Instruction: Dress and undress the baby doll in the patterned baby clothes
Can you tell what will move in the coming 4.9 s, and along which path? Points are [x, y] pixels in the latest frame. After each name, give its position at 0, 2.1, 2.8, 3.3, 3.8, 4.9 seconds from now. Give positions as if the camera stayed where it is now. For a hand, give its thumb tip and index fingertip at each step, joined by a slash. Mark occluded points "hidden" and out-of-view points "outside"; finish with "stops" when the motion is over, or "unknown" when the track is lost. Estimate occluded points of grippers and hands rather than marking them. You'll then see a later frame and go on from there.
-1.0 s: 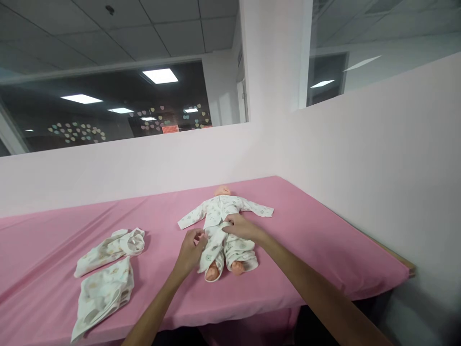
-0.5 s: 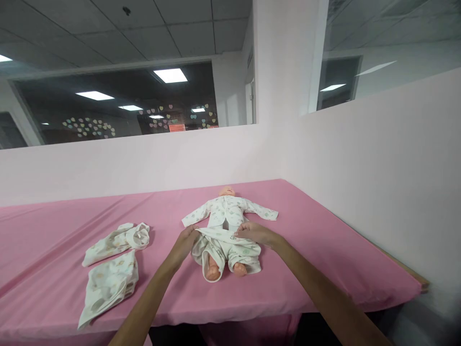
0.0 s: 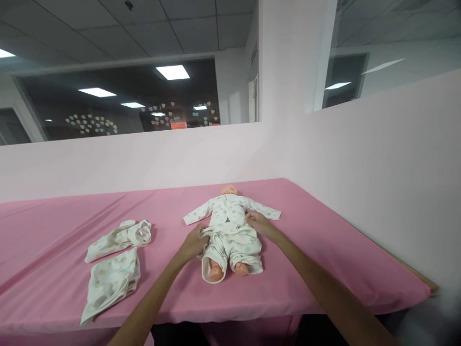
white patterned baby pants: [230, 244] [231, 228] [231, 228] [229, 230] [230, 226] [228, 224]
white patterned baby shirt: [228, 208] [231, 201] stops
left hand: [210, 235]/[209, 231] [214, 211]/[211, 216] [206, 205]/[208, 208] [212, 222]/[208, 229] unknown
right hand: [245, 219]/[246, 223] [247, 211]/[249, 215] [251, 200]/[251, 203] [243, 217]/[245, 221] [243, 218]/[247, 219] [245, 207]/[247, 212]

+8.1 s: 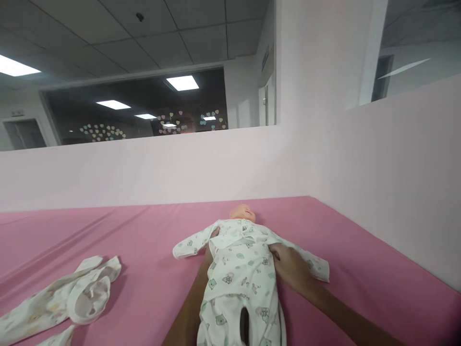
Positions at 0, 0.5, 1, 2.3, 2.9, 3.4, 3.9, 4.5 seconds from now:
white patterned baby pants: [243, 293] [240, 300] [238, 291] [238, 303] stops
white patterned baby shirt: hidden [240, 230] [235, 233] [240, 250] [239, 253] [238, 252] [240, 247] [241, 249]
right hand: [270, 251]/[270, 260] [222, 253]/[217, 253] [251, 236]/[248, 231] [284, 277]/[287, 290] [280, 289]/[286, 305] [299, 290]/[291, 292] [254, 271]/[251, 281] [243, 286]/[241, 299]

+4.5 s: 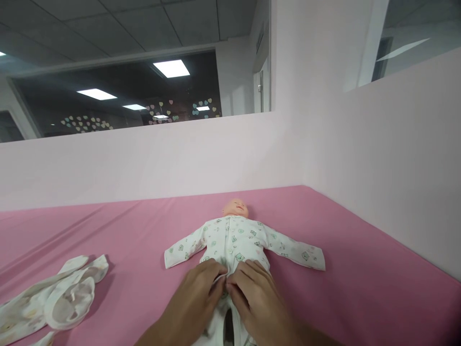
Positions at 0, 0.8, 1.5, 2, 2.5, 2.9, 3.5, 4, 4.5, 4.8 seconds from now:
white patterned baby shirt: [233, 244] [235, 254] stops
left hand: [224, 275]/[225, 290] [236, 221]/[230, 223] [235, 218]/[231, 218] [234, 222]/[229, 224] [232, 219]/[232, 219] [228, 219]/[229, 219] [227, 221]/[230, 222] [237, 224]/[232, 226] [229, 236]/[223, 233] [225, 234]/[225, 231]
right hand: [234, 282]/[232, 296] [279, 305]/[282, 318] [275, 311]/[275, 327] [274, 314]/[273, 328] [273, 315]/[271, 329] [274, 316]/[272, 331] stops

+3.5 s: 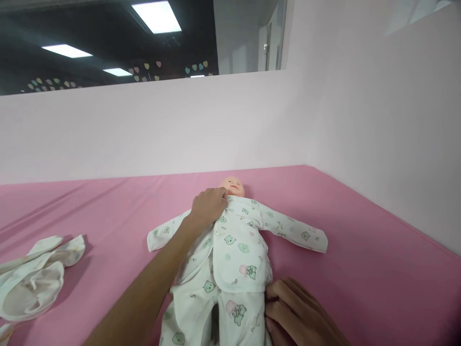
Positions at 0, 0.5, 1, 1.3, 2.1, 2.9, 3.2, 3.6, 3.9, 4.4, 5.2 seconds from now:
white patterned baby shirt: [225, 238] [227, 239] [228, 239] [226, 240] [228, 240] [232, 241] [231, 240] [233, 239] [235, 236] [244, 228] [222, 233]
left hand: [221, 200]/[225, 201] [231, 205]/[226, 207] [222, 218]/[214, 215] [217, 216]/[216, 212] [213, 239]/[206, 226] [214, 239]/[216, 247] [220, 238]/[216, 235] [213, 249]/[214, 241] [252, 237]/[239, 245] [238, 221]/[235, 223] [168, 214]/[165, 221]
right hand: [271, 311]/[268, 326] [271, 310]/[268, 327] [272, 312]/[268, 329] [271, 309]/[267, 328] [271, 313]/[268, 330] [271, 313]/[271, 332] [272, 313]/[271, 332] [272, 312]/[269, 328] [271, 312]/[270, 331] [290, 262]/[293, 240] [271, 231]/[274, 236]

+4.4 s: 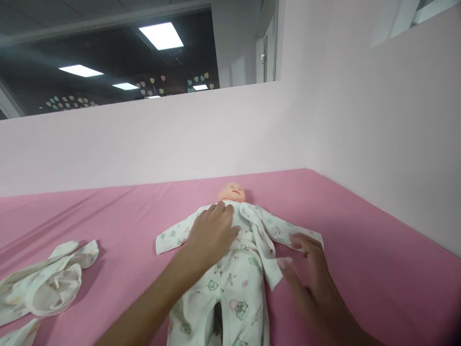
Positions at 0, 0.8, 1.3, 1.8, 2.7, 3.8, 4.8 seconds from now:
white patterned baby shirt: [241, 231] [222, 236] [227, 233] [222, 232] [193, 237] [213, 246] [267, 242]
baby doll: [226, 247] [226, 247] [226, 247] [226, 247] [219, 230] [225, 237] [230, 237]
left hand: [236, 224]/[233, 226] [173, 219]/[171, 226] [180, 212]/[181, 216] [177, 219]/[177, 220] [180, 218]/[184, 219] [166, 209]/[168, 210] [259, 223]/[263, 223]
right hand: [284, 261]/[287, 241] [267, 233]/[271, 239] [289, 205]/[298, 216] unknown

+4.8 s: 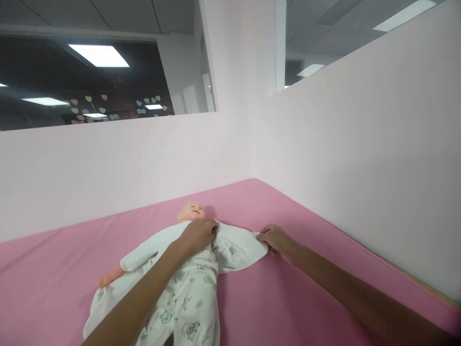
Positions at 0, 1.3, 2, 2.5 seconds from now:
white patterned baby shirt: [220, 250] [222, 257] [225, 258] [202, 262]
left hand: [212, 234]/[216, 233] [231, 239]/[232, 236] [229, 234]/[230, 227] [221, 231]/[217, 224]
right hand: [258, 236]/[259, 235] [239, 231]/[245, 236] [263, 229]/[266, 239] [251, 243]/[253, 254]

